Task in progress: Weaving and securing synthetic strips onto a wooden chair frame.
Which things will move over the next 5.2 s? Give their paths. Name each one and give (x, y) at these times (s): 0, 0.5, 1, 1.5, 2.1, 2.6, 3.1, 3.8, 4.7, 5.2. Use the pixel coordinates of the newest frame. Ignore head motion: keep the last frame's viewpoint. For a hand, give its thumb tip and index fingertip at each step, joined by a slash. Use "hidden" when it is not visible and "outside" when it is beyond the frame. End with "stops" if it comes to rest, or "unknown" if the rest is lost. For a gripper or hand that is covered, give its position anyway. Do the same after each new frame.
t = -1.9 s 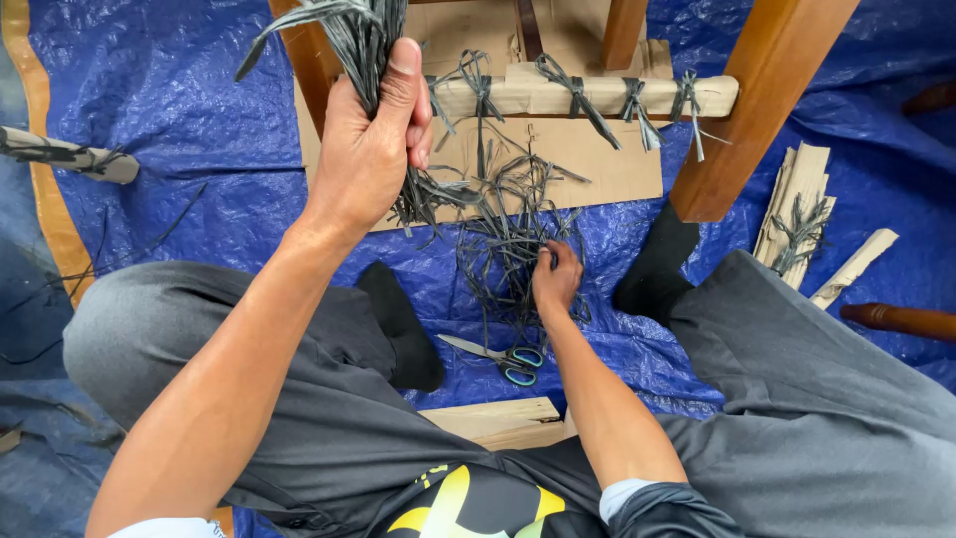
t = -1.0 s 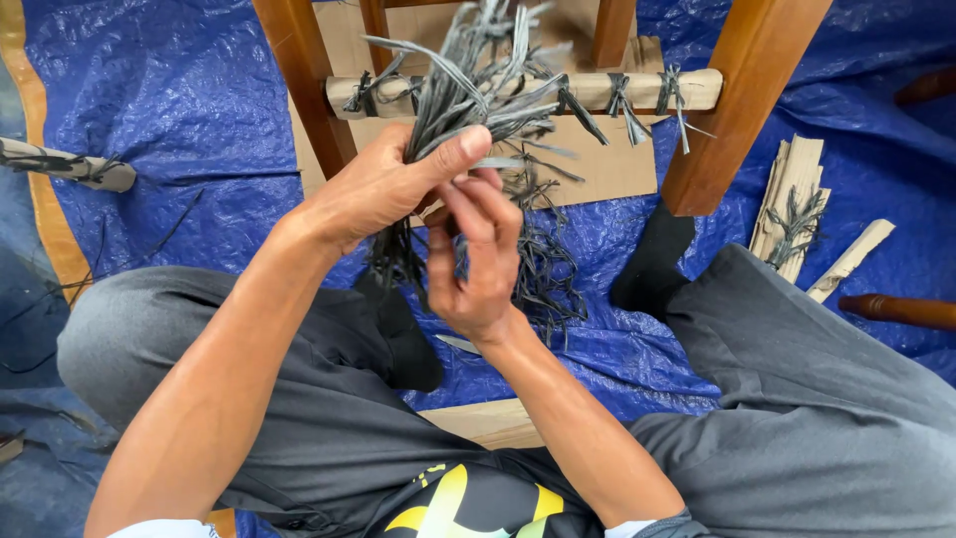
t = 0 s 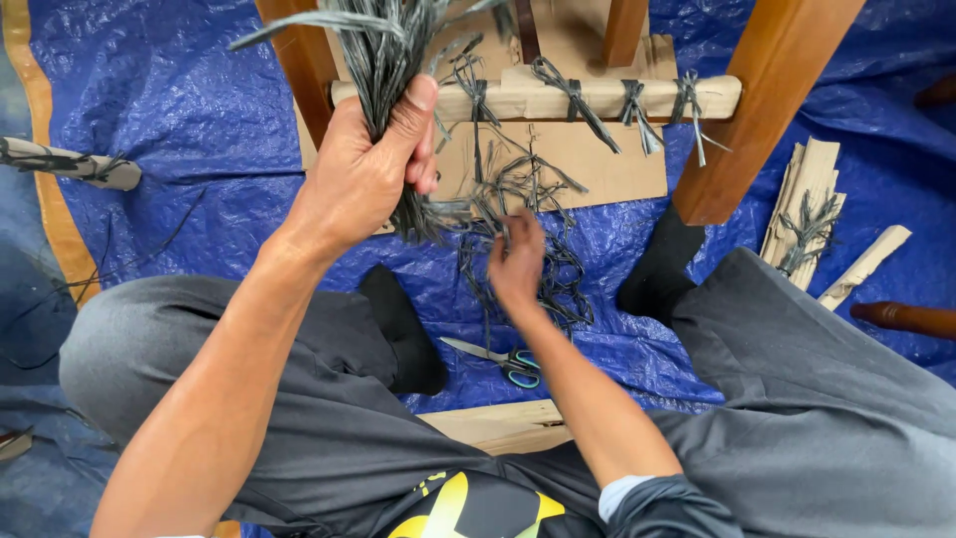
bundle of grey synthetic strips: (388, 90) (395, 75) (433, 75) (492, 134) (370, 76) (377, 72) (384, 74) (338, 60) (372, 98) (414, 97)
left hand: (432, 90)/(423, 160) (438, 84)/(430, 171) (472, 94)/(479, 143) (515, 204)/(501, 227) (417, 71)/(422, 125) (415, 80)/(435, 136) (416, 67)/(441, 122) (386, 45)/(411, 89) (385, 44)/(412, 108) (455, 78)/(448, 137)
right hand: (501, 241)/(501, 220) (559, 205)/(564, 192) (469, 200)/(476, 236) (668, 89)/(624, 101) (467, 211)/(466, 204) (512, 194)/(518, 176) (486, 194)/(483, 169) (586, 177)/(666, 116) (485, 214)/(504, 180) (454, 204)/(482, 149)

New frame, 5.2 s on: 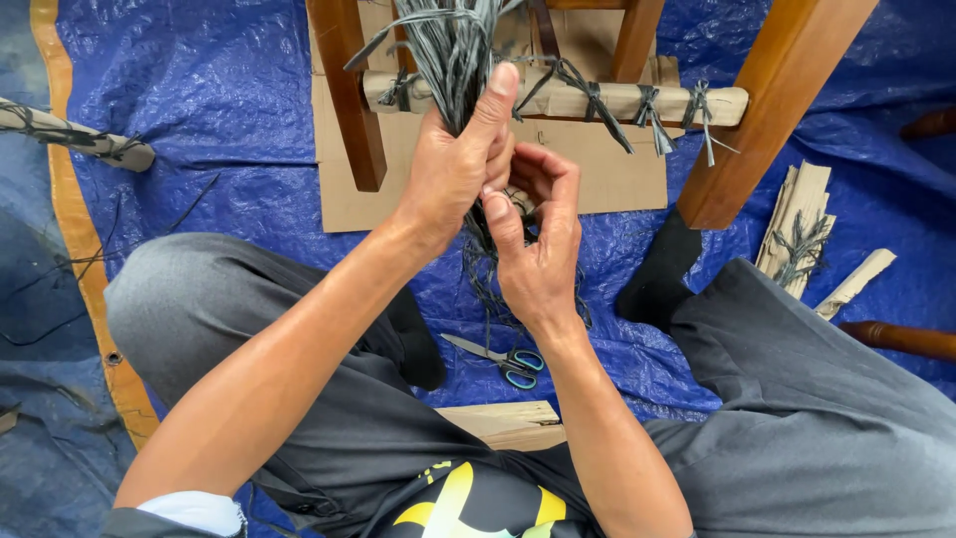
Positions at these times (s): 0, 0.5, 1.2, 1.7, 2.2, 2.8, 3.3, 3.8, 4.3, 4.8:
bundle of grey synthetic strips: (463, 97) (457, 116) (661, 95) (609, 135) (580, 121) (574, 122) (571, 117) (569, 92) (568, 81) (580, 88)
left hand: (507, 82)/(493, 138) (466, 44)/(485, 112) outside (622, 166)/(607, 145) (589, 146)/(583, 121) (565, 144)/(553, 134) (582, 144)/(588, 164) (600, 46)/(597, 102) (625, 55)/(584, 119) (590, 24)/(566, 142)
right hand: (492, 202)/(519, 151) (484, 212)/(495, 212) (698, 120)/(713, 176) (656, 128)/(658, 182) (624, 117)/(641, 85) outside (652, 74)/(674, 100) (604, 119)/(609, 123) (574, 148)/(570, 164) (562, 158)/(543, 182)

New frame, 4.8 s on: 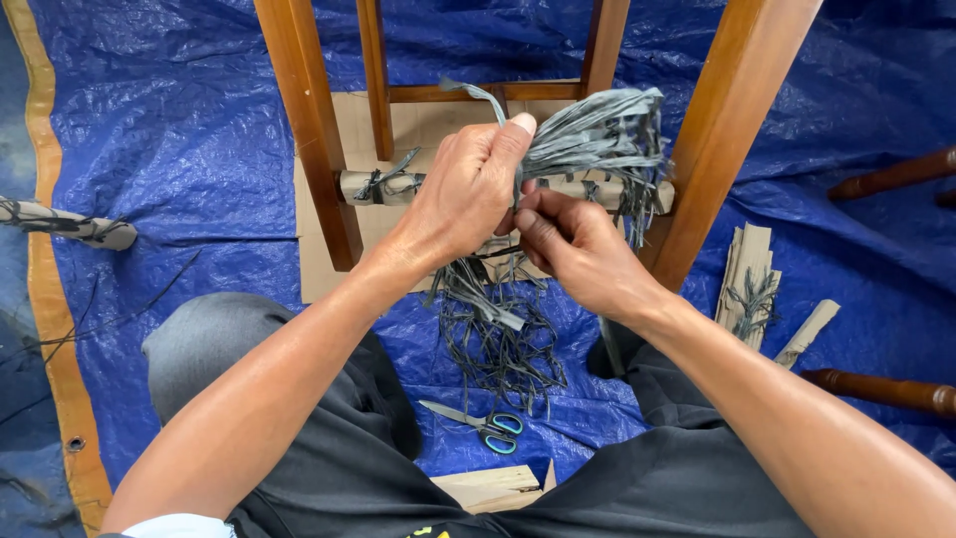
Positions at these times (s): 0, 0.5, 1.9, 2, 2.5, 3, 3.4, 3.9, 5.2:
bundle of grey synthetic strips: (530, 161) (546, 185) (554, 177) (556, 173) (539, 146) (534, 158) (516, 131) (532, 148) (517, 142)
left hand: (533, 113)/(523, 205) (538, 152)/(539, 208) (560, 168)/(557, 130) (551, 150)/(548, 148) (517, 101)/(539, 130) (517, 118)/(529, 144) (489, 95)/(486, 102) (513, 119)/(519, 133) (502, 107)/(511, 125)
right hand: (523, 215)/(507, 236) (531, 191)/(533, 234) (564, 148)/(563, 139) (573, 136)/(582, 146) (565, 186)/(549, 191) (553, 170)/(543, 163) (554, 175)/(545, 187) (536, 188)/(546, 170) (569, 153)/(585, 136)

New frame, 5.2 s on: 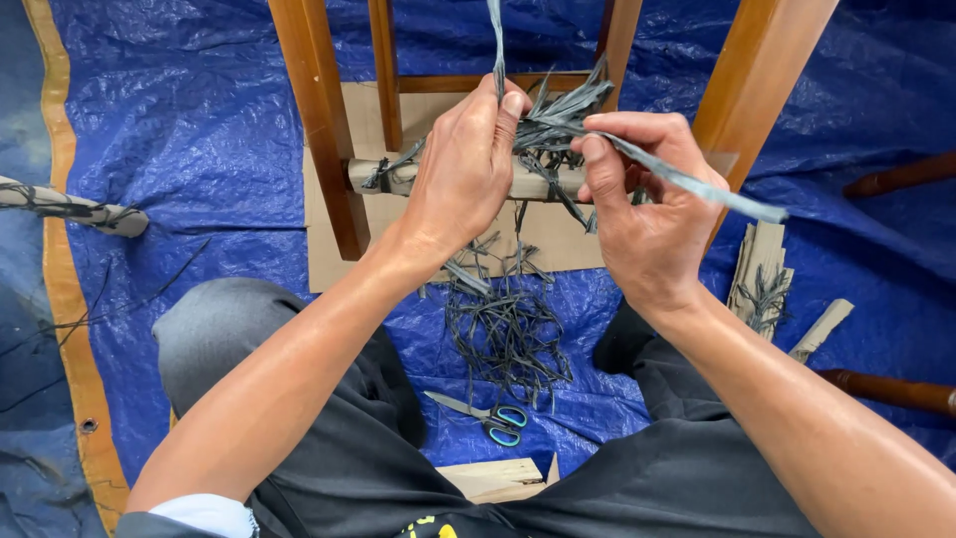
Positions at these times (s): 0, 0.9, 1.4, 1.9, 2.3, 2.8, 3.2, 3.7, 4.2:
bundle of grey synthetic strips: (530, 131) (540, 160) (535, 152) (560, 168) (562, 178) (556, 183) (558, 186) (556, 198) (564, 196)
left hand: (516, 95)/(524, 114) (525, 115)/(545, 160) (527, 119)/(541, 140) (565, 155)/(571, 134) (573, 157)/(586, 145) (571, 142)/(591, 128) (574, 136)/(592, 62) (585, 144)/(621, 87) (607, 167)/(562, 38)
right hand: (583, 143)/(601, 125) (537, 177)/(527, 182) (576, 152)/(554, 151) (595, 122)/(588, 130) (602, 131)/(583, 124) (562, 159)/(562, 159) (579, 146)/(585, 137) (563, 203)/(549, 209) (598, 141)/(565, 156)

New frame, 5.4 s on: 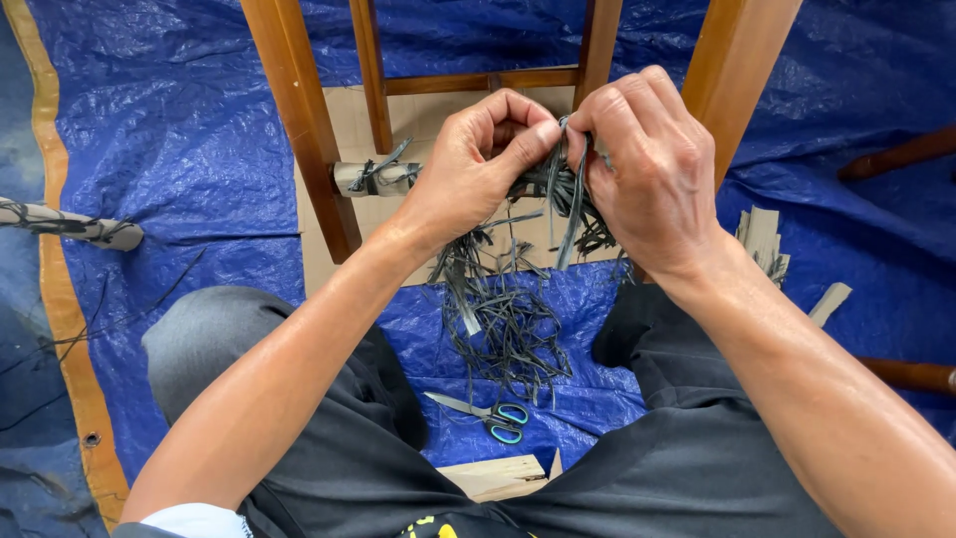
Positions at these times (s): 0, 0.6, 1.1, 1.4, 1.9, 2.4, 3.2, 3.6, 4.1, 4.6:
bundle of grey synthetic strips: (545, 179) (548, 168) (557, 139) (566, 144) (567, 141) (571, 147) (542, 177) (551, 162) (544, 162) (539, 177)
left hand: (552, 138)/(553, 137) (541, 131)/(545, 137) (528, 129)/(524, 124) (549, 145)/(549, 130) (525, 138)/(543, 130) (535, 143)/(555, 121) (572, 132)/(581, 63) (555, 165)/(525, 53) (547, 163)/(526, 105) (552, 150)/(559, 135)
right hand: (579, 123)/(580, 127) (573, 118)/(589, 117) (614, 104)/(620, 106) (616, 103)/(624, 103) (616, 106)/(622, 109) (620, 95)/(646, 92) (554, 170)/(557, 173) (594, 122)/(590, 138) (574, 155)/(567, 121) (568, 130)/(580, 123)

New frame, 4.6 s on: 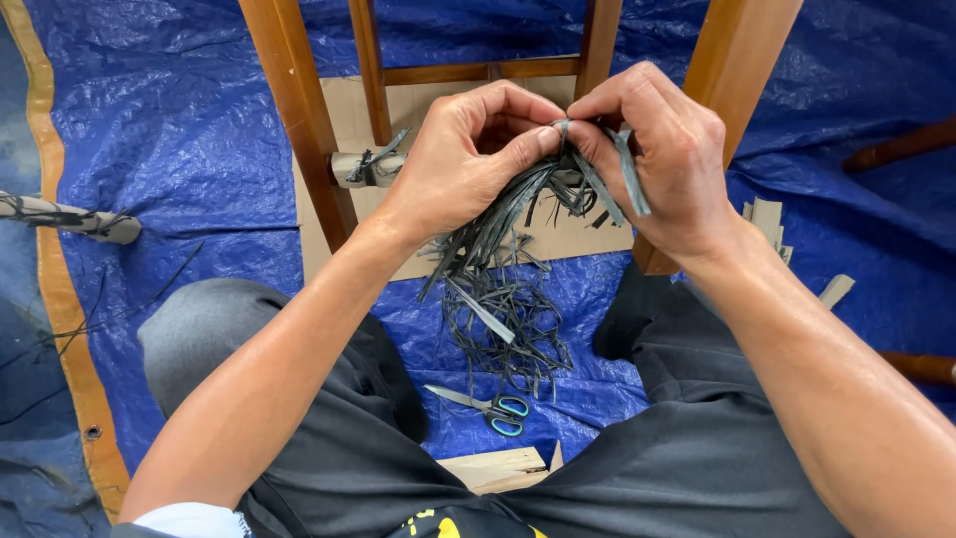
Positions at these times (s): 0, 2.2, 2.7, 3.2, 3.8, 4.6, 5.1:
bundle of grey synthetic strips: (541, 172) (775, 276) (757, 272) stops
left hand: (555, 143)/(562, 128) (389, 495)/(383, 486) unknown
right hand: (571, 123)/(583, 115) (770, 338)/(779, 345) (807, 381)/(831, 369) (572, 321)/(596, 313) (512, 302)/(516, 291) (561, 289)/(553, 285) (606, 276)/(585, 282)

